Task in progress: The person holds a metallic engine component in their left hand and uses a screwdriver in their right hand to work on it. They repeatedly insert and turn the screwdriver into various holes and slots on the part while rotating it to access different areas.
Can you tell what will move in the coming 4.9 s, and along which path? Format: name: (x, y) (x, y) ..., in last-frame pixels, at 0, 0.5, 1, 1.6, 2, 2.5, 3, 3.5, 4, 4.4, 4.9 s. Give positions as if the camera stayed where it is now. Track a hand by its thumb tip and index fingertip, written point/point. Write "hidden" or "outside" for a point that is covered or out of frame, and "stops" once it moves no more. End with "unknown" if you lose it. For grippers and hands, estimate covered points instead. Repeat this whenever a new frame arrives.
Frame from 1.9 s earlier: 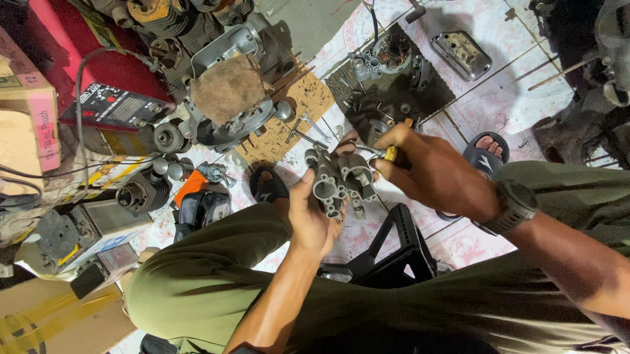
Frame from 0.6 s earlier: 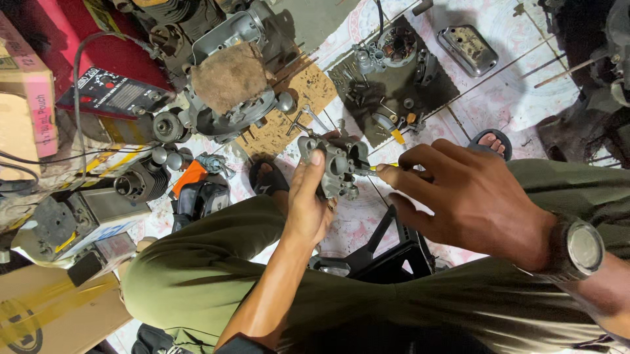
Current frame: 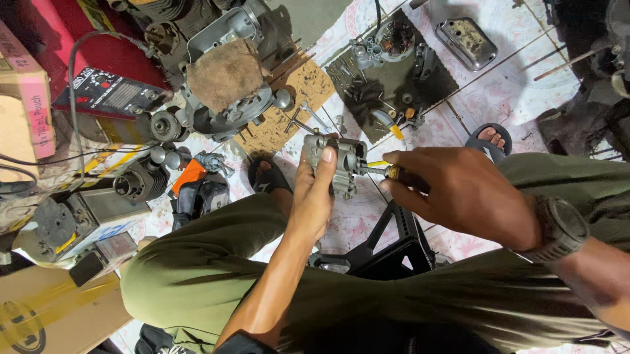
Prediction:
gray metal carburetor body: (336, 164) (337, 164) (334, 166) (349, 171) (348, 173) (353, 176) stops
left hand: (327, 151)/(327, 137) (327, 151)/(330, 139) (328, 148)/(319, 142) (321, 142)/(347, 162) (322, 146)/(358, 167) (326, 150)/(353, 178) (328, 148)/(367, 168) (329, 150)/(358, 174) (329, 150)/(370, 171) (328, 150)/(357, 176) (329, 147)/(370, 170)
right hand: (390, 188)/(396, 174) (390, 184)/(391, 170) (385, 184)/(389, 174) (384, 194)/(394, 155) (398, 190)/(392, 150) (382, 210)/(384, 163) (402, 188)/(392, 148) (387, 201)/(389, 157) (398, 184)/(386, 143) (384, 199)/(387, 158) (412, 181)/(390, 143)

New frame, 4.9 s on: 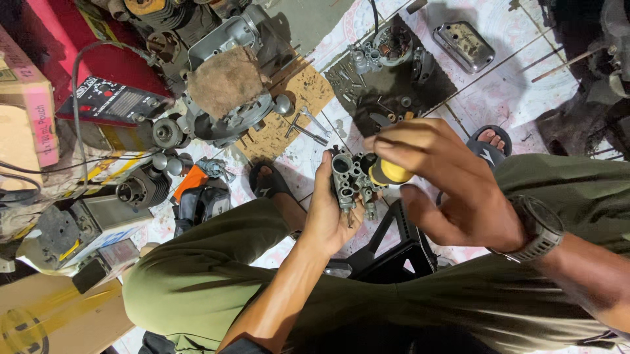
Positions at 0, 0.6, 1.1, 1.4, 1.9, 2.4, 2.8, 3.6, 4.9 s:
gray metal carburetor body: (352, 179) (353, 179) (352, 178) (353, 179) (352, 178) (354, 177) (353, 176) (353, 173) (309, 156)
yellow and black screwdriver: (385, 172) (386, 169) (386, 167) (386, 171) (388, 174) (391, 169) (389, 169) (403, 153) (417, 153)
left hand: (327, 153)/(368, 175) (328, 154)/(369, 171) (326, 154)/(363, 174) (326, 155)/(364, 169) (325, 155)/(361, 162) (325, 154)/(367, 165) (322, 155)/(367, 156) (319, 153)/(366, 160) (288, 167)/(309, 130)
right hand: (407, 185)/(385, 148) (406, 184)/(386, 147) (390, 185)/(388, 143) (384, 193)/(384, 151) (380, 198)/(379, 154) (384, 195)/(386, 140) (380, 188)/(387, 141) (416, 165)/(411, 116) (387, 160)/(376, 158)

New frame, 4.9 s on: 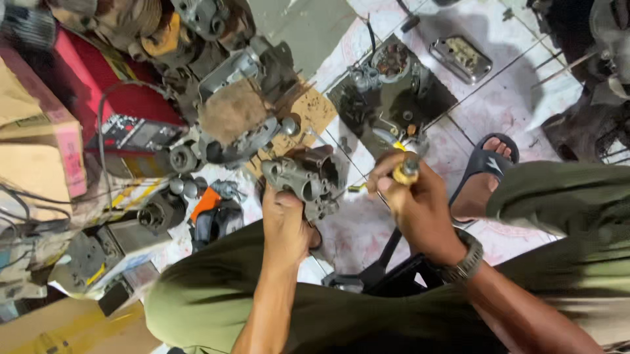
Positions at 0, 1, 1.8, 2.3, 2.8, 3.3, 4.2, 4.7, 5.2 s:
gray metal carburetor body: (305, 180) (332, 190) (332, 189) (336, 190) (337, 190) (323, 187) (321, 185) (322, 180) (325, 174)
yellow and black screwdriver: (407, 171) (383, 216) (386, 204) (384, 204) (381, 203) (399, 195) (438, 169) (451, 125) (407, 148)
small brass jet tube: hidden hidden hidden hidden hidden (362, 193) (388, 176) (404, 131) hidden
left hand: (285, 192)/(305, 156) (317, 192)/(332, 171) (324, 191)/(333, 167) (334, 189)/(336, 177) (335, 185)/(337, 180) (303, 180)/(324, 172) (278, 179)/(320, 181) (284, 170)/(323, 160) (292, 176)/(320, 170)
right hand: (378, 179)/(368, 178) (360, 197)/(359, 196) (367, 199)/(368, 196) (364, 204)/(368, 195) (368, 202)/(366, 193) (376, 195)/(379, 192) (399, 174)/(402, 169) (414, 131)/(421, 134) (401, 148)/(404, 152)

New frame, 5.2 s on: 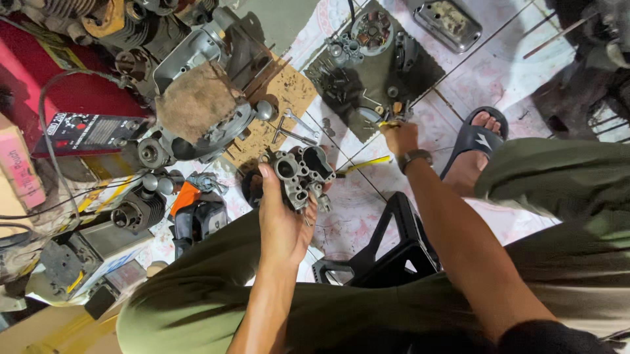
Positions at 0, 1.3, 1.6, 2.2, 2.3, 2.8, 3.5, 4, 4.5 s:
gray metal carburetor body: (302, 174) (298, 210) (302, 206) (297, 201) (289, 199) (279, 194) (275, 193) stops
yellow and black screwdriver: (392, 125) (396, 149) (404, 178) (399, 190) (392, 196) (338, 259) (336, 267) (339, 265) (323, 249)
left hand: (264, 180)/(296, 169) (256, 196)/(305, 174) (262, 190)/(308, 167) (251, 189)/(305, 167) (243, 193)/(310, 163) (238, 194)/(276, 169) (224, 194)/(276, 160) (213, 195)/(272, 157) (219, 202)/(255, 159)
right hand: (385, 126)/(389, 129) (382, 168)/(375, 140) (394, 198)/(396, 156) (389, 206)/(392, 172) (384, 212)/(382, 180) (334, 277)/(326, 256) (332, 252)/(316, 268) (335, 250)/(317, 268) (330, 252)/(324, 266)

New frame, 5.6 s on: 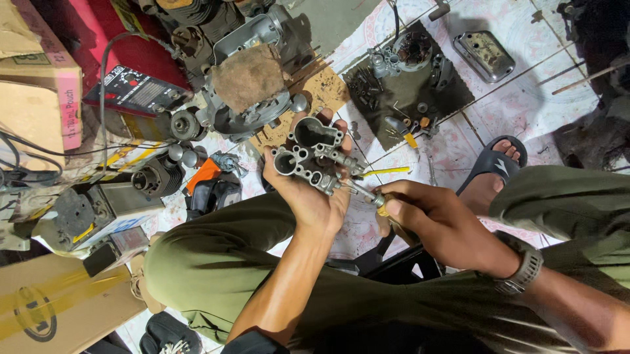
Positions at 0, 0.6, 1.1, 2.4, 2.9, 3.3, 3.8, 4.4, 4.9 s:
gray metal carburetor body: (315, 154) (320, 158) (316, 159) (357, 144) (372, 155) (377, 156) (381, 159) (384, 160) (379, 164)
yellow and black screwdriver: (387, 207) (386, 203) (385, 202) (451, 168) (460, 172) (466, 173) (468, 177) (471, 176) (477, 192)
left hand: (268, 147)/(305, 116) (272, 150)/(311, 120) (271, 153)/(307, 122) (353, 170)/(327, 123) (364, 167)/(346, 131) (401, 192)/(353, 135) (402, 190)/(358, 139) (402, 193)/(393, 166) (401, 195)/(390, 172)
right hand: (388, 203)/(374, 210) (383, 212)/(370, 199) (374, 217)/(367, 185) (443, 178)/(465, 146) (443, 183)/(472, 148) (450, 184)/(481, 152) (451, 185)/(483, 156) (450, 190)/(496, 143) (507, 210)/(496, 168)

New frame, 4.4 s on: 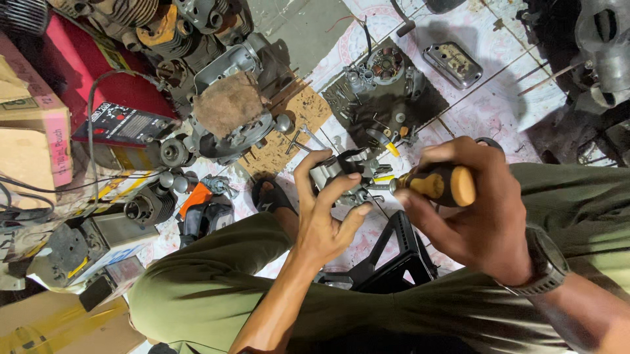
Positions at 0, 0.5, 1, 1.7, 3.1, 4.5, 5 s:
yellow and black screwdriver: (421, 184) (421, 199) (412, 192) (407, 194) (409, 199) (407, 197) (409, 190)
right hand: (406, 198)/(439, 152) (445, 214)/(436, 176) (432, 217)/(457, 190) (449, 218)/(450, 164) (442, 229)/(446, 179) (444, 226)/(448, 170) (447, 201)/(460, 157)

